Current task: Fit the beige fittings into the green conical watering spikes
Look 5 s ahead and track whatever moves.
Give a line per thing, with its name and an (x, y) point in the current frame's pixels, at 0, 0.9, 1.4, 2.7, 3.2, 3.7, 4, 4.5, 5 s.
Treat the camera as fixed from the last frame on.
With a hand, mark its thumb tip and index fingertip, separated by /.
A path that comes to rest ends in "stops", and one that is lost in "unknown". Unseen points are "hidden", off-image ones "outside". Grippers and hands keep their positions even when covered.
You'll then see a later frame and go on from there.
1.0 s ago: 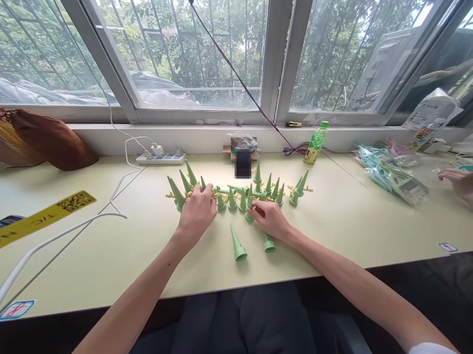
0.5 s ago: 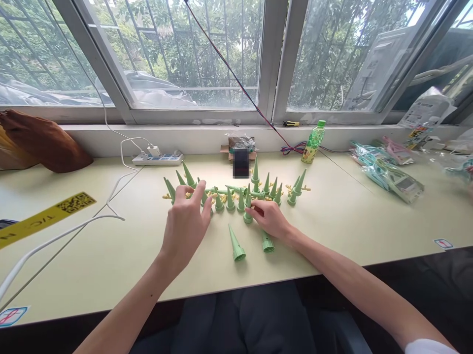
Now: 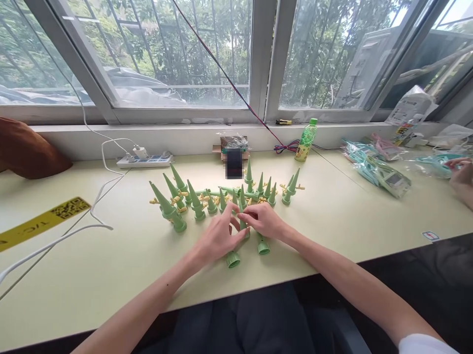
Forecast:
green conical watering spike: (243, 216) (240, 230) (241, 231) (240, 231) (239, 222) (232, 213) stops
beige valve fitting: (238, 213) (247, 230) (248, 229) (247, 228) (248, 222) (244, 211) stops
left hand: (246, 228)/(242, 215) (242, 219)/(239, 226) (244, 221)/(240, 230) (252, 234)/(243, 231) (246, 232)/(245, 221) (240, 219)/(239, 209) stops
right hand: (239, 215)/(250, 227) (264, 202)/(261, 202) (265, 204)/(263, 204) (257, 203)/(258, 204) (255, 207)/(256, 207) (252, 212)/(253, 210) (251, 215)/(251, 213) stops

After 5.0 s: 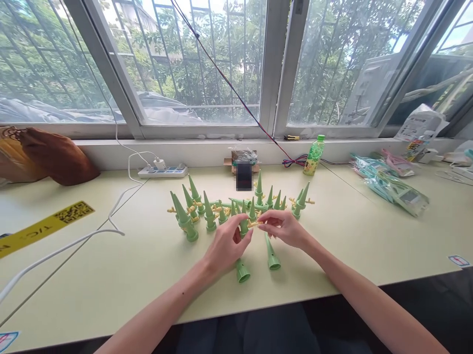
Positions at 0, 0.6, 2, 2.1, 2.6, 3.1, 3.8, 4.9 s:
left hand: (251, 231)/(250, 219) (254, 240)/(257, 225) stops
right hand: (259, 227)/(258, 225) (258, 229)/(257, 230) (258, 229)/(259, 233) (259, 228)/(260, 235) (258, 228)/(260, 234) (258, 229)/(260, 230) (259, 228)/(268, 239) (258, 232)/(260, 234)

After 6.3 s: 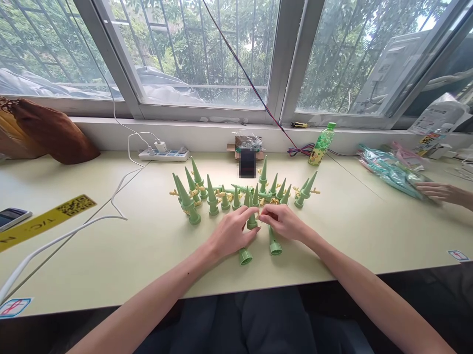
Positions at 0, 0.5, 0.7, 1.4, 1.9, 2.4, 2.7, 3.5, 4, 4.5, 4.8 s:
green conical watering spike: (251, 215) (251, 210) (244, 203) (232, 179) (234, 182) (235, 181) (237, 186) stops
green conical watering spike: (244, 256) (244, 256) (244, 256) (244, 256) (244, 256) (244, 256) (244, 256) (251, 234) (250, 220) (250, 217) (250, 215)
beige valve fitting: (258, 215) (258, 208) (253, 201) (240, 178) (242, 185) stops
left hand: (257, 227)/(260, 215) (257, 220)/(256, 204) (251, 213)/(251, 197) (236, 183)/(241, 176) (239, 189)/(242, 181) (239, 191)/(243, 178) (243, 210)/(242, 207) (257, 224)/(252, 228) (251, 215)/(257, 214) (256, 226)/(261, 211) (254, 225)/(260, 211)
right hand: (260, 216)/(266, 224) (263, 205)/(269, 217) (262, 205)/(270, 217) (261, 207)/(275, 217) (262, 207)/(274, 217) (266, 203)/(270, 212) (268, 208)/(271, 214) (270, 212)/(273, 217) (271, 213)/(273, 215) (272, 212)/(273, 216) (271, 208)/(271, 215)

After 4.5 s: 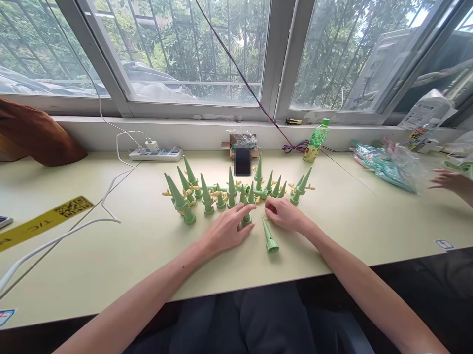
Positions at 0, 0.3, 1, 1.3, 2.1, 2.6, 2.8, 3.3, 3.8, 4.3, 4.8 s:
beige valve fitting: (265, 210) (264, 209) (262, 206) (259, 205) (259, 204) (258, 207) (257, 208) (257, 210) (257, 213) stops
left hand: (252, 224)/(257, 210) (250, 223)/(256, 209) (254, 221)/(254, 209) (256, 221)/(255, 207) (256, 218)/(255, 200) (258, 219)/(255, 205) (258, 220)/(255, 206) (259, 222)/(256, 208) stops
right hand: (268, 210)/(269, 213) (267, 205)/(267, 212) (264, 203)/(264, 208) (262, 204)/(261, 206) (264, 201)/(262, 204) (263, 206)/(260, 207) (261, 208)/(259, 209) (260, 210)/(259, 210) (259, 212)/(259, 215) (259, 212)/(259, 218) (257, 218)/(258, 219)

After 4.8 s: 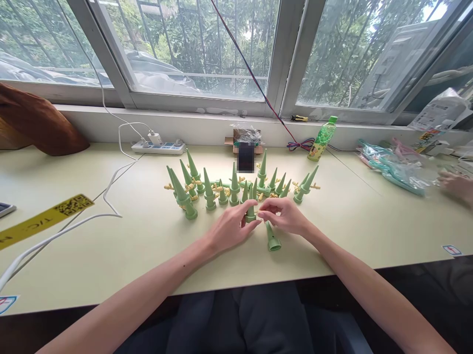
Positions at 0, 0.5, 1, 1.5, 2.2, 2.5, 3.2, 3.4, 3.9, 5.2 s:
right hand: (259, 215)/(260, 216) (259, 211)/(267, 222) (260, 209)/(271, 222) (260, 207)/(258, 211) (260, 209)/(259, 211) (260, 208)/(258, 207) (258, 212)/(258, 214) (260, 210)/(260, 217) (259, 208)/(262, 218) (261, 210)/(257, 208)

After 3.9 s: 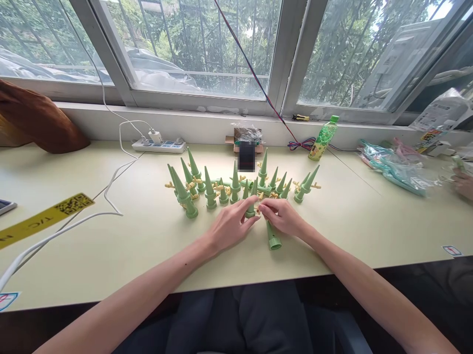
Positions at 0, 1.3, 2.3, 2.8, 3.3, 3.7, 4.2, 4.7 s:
green conical watering spike: (251, 206) (250, 202) (254, 203) (254, 209) (255, 205) (257, 210) (257, 216) (258, 216)
left hand: (257, 218)/(259, 201) (258, 215)/(257, 200) (258, 217)/(253, 193) (256, 217)/(257, 210) (253, 215)/(258, 203) (258, 206)/(258, 208) (263, 220)/(257, 205) (260, 221)/(259, 204)
right hand: (260, 207)/(263, 217) (261, 209)/(257, 207) (261, 205)/(262, 211) (261, 207)/(263, 214) (264, 201)/(264, 208) (265, 202)/(264, 209) (262, 206)/(263, 213) (263, 204)/(265, 213)

